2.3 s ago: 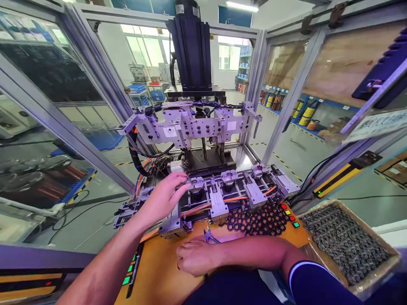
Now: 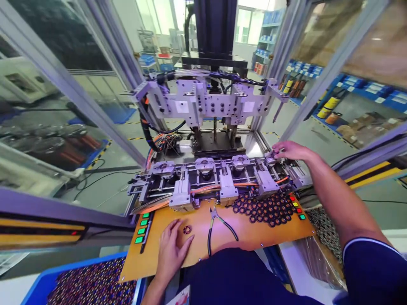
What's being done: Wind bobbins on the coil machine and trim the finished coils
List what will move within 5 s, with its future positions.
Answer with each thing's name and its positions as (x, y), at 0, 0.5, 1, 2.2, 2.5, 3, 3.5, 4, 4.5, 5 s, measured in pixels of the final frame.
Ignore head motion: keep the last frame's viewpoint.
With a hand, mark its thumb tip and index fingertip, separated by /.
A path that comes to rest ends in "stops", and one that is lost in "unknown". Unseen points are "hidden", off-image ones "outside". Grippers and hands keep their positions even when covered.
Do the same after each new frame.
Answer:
copper-wound stator coil: (273, 155) (233, 191) (187, 233) stops
black unwound bobbin: hidden hidden (253, 217) (184, 176) (161, 162) (160, 163) (161, 164) stops
black unwound bobbin: hidden hidden hidden hidden hidden hidden hidden (250, 212) (222, 230) (203, 236)
left hand: (190, 234)/(183, 222) (181, 235)/(179, 226) (172, 255)/(160, 235) (168, 243)/(158, 231) (168, 238)/(159, 230) (170, 236)/(161, 229) (171, 235)/(160, 228) (166, 238)/(161, 229) (215, 241)/(215, 228) (202, 242)/(201, 229)
right hand: (273, 156)/(276, 156) (188, 241)/(187, 241) (254, 221)/(253, 222) (173, 184)/(173, 187) (161, 164)/(161, 169) (162, 166)/(162, 168) unknown

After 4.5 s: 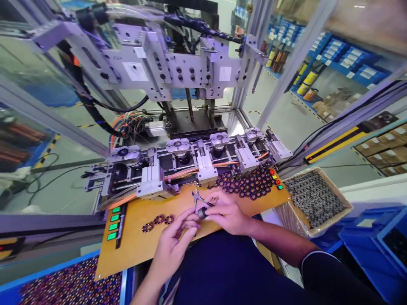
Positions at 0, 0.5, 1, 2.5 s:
black unwound bobbin: (203, 213) (175, 224) (168, 147) (175, 143)
left hand: (194, 226)/(194, 212) (179, 229)/(176, 217) (154, 223)/(140, 215) (151, 224)/(135, 220)
right hand: (206, 214)/(203, 213) (180, 227)/(177, 227) (170, 159)/(170, 162) (185, 148)/(178, 152)

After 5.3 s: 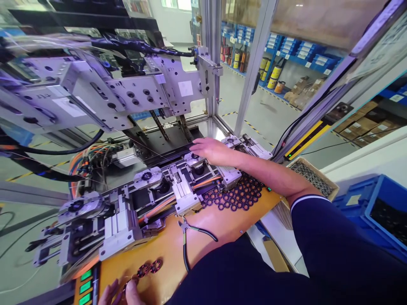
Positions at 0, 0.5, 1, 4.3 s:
black unwound bobbin: hidden (235, 190) (233, 225) (230, 140)
right hand: (201, 155)/(194, 158) (233, 189)/(226, 184) (237, 230)/(233, 229) (229, 165)/(219, 156)

